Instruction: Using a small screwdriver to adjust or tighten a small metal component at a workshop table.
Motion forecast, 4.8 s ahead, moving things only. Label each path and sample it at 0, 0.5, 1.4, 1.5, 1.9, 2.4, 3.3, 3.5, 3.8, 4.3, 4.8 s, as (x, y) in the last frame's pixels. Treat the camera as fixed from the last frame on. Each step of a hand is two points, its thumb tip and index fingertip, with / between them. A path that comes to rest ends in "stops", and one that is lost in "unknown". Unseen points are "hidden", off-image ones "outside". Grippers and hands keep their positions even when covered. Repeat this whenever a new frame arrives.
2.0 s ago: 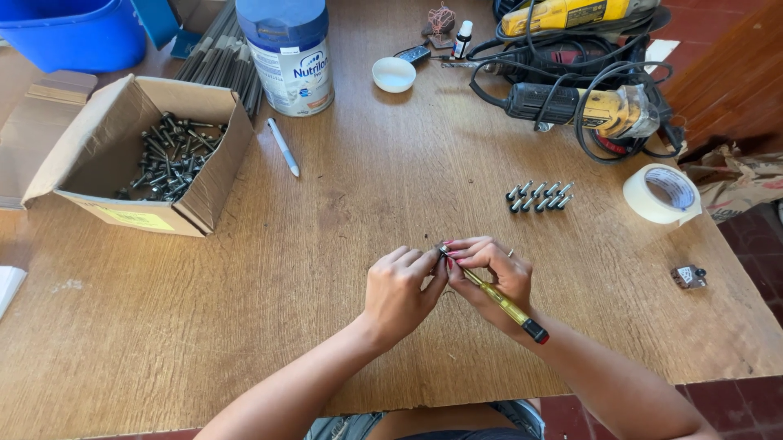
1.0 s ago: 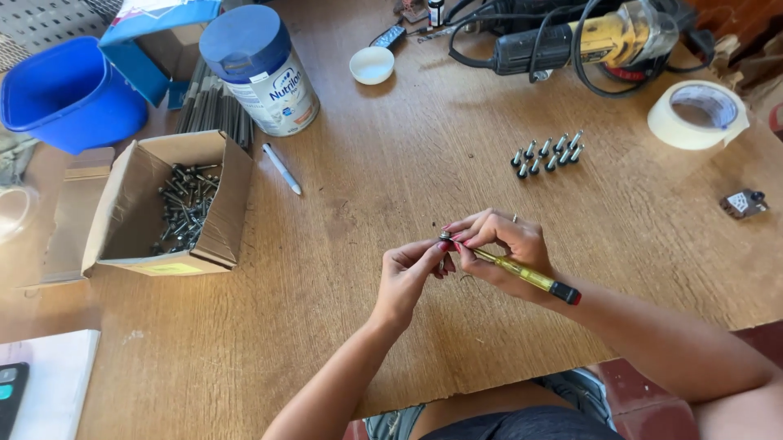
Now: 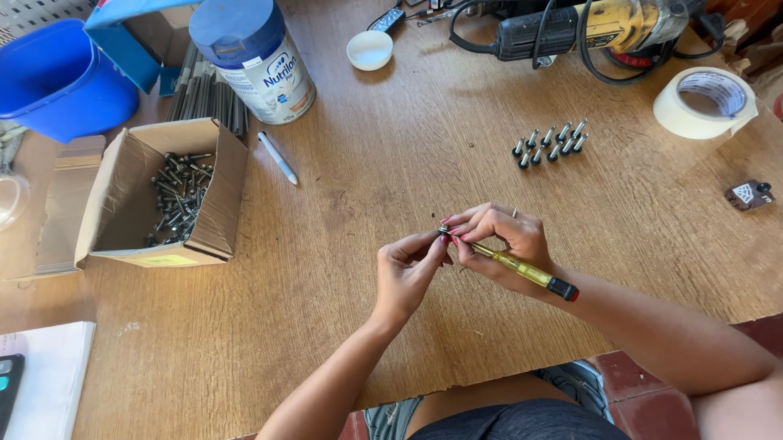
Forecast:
right hand: (453, 240)/(467, 246) (451, 240)/(464, 246) (455, 239)/(469, 243) (456, 239)/(469, 244) (455, 239)/(468, 244) (456, 239)/(469, 244) (451, 239)/(466, 245) (452, 239)/(468, 245) (449, 239)/(462, 246) (437, 240)/(453, 247) (439, 240)/(455, 246)

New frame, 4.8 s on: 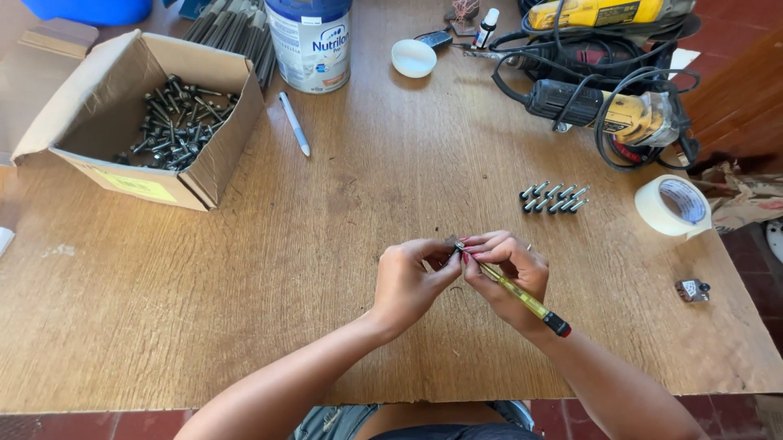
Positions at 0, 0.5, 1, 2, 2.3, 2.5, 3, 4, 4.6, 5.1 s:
yellow-handled screwdriver: (521, 295) (528, 289) (522, 286) (519, 284) (531, 264) (526, 261) (526, 262) (526, 269) (530, 269) (536, 266)
metal screw with black washer: (459, 248) (460, 244) (458, 244) (456, 245) (447, 234) (448, 233) (446, 231) (454, 235) stops
left hand: (460, 256)/(458, 252) (459, 249)/(464, 247) (462, 251)/(465, 245) (461, 254)/(462, 248) (445, 240)/(454, 240) (447, 240)/(455, 240) (448, 237)/(455, 236) (455, 240)/(468, 243) (463, 243)/(469, 249) (458, 240)/(471, 251)
right hand: (459, 253)/(474, 262) (468, 251)/(484, 259) (462, 251)/(477, 257) (458, 251)/(470, 252) (475, 240)/(479, 234) (475, 241)/(475, 232) (473, 245)/(473, 234) (469, 243)/(476, 244) (473, 244)/(480, 248) (477, 243)/(485, 246)

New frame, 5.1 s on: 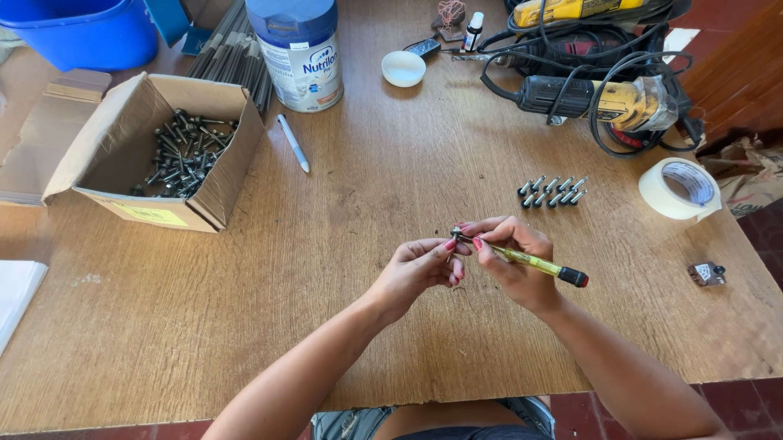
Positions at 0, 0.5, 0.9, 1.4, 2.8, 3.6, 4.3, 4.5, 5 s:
left hand: (454, 241)/(469, 250) (461, 249)/(468, 254) stops

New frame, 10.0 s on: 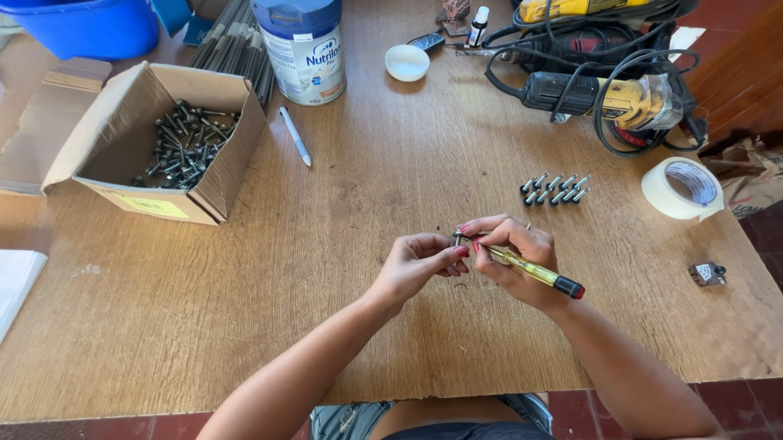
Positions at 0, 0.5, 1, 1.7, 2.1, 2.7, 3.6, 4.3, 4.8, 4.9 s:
yellow-handled screwdriver: (530, 268) (532, 265) (531, 258) (504, 273) (535, 263) (491, 327) (504, 346) (507, 314) (497, 260) (495, 261)
metal screw with black washer: (458, 238) (457, 235) (453, 228) (468, 249) (450, 234) (255, 124) hidden hidden hidden hidden
metal screw with black washer: (527, 186) (527, 186) (527, 186) (527, 186) (527, 186) (527, 186) (527, 186) (488, 182) (462, 226) (459, 232)
left hand: (466, 249)/(465, 250) (462, 245)/(469, 248) (452, 232)/(466, 236) (458, 251)/(461, 249) (450, 241)/(447, 237) (258, 144)/(254, 132) (508, 176)/(519, 158) (482, 177)/(478, 176) (451, 230)/(447, 226) (453, 235)/(451, 230)
right hand: (472, 243)/(480, 248) (472, 242)/(483, 247) (479, 229)/(481, 226) (457, 261)/(473, 223) (484, 243)/(500, 222) (448, 316)/(449, 291) (452, 334)/(462, 305) (464, 290)/(475, 277) (469, 231)/(468, 217) (464, 233)/(461, 219)

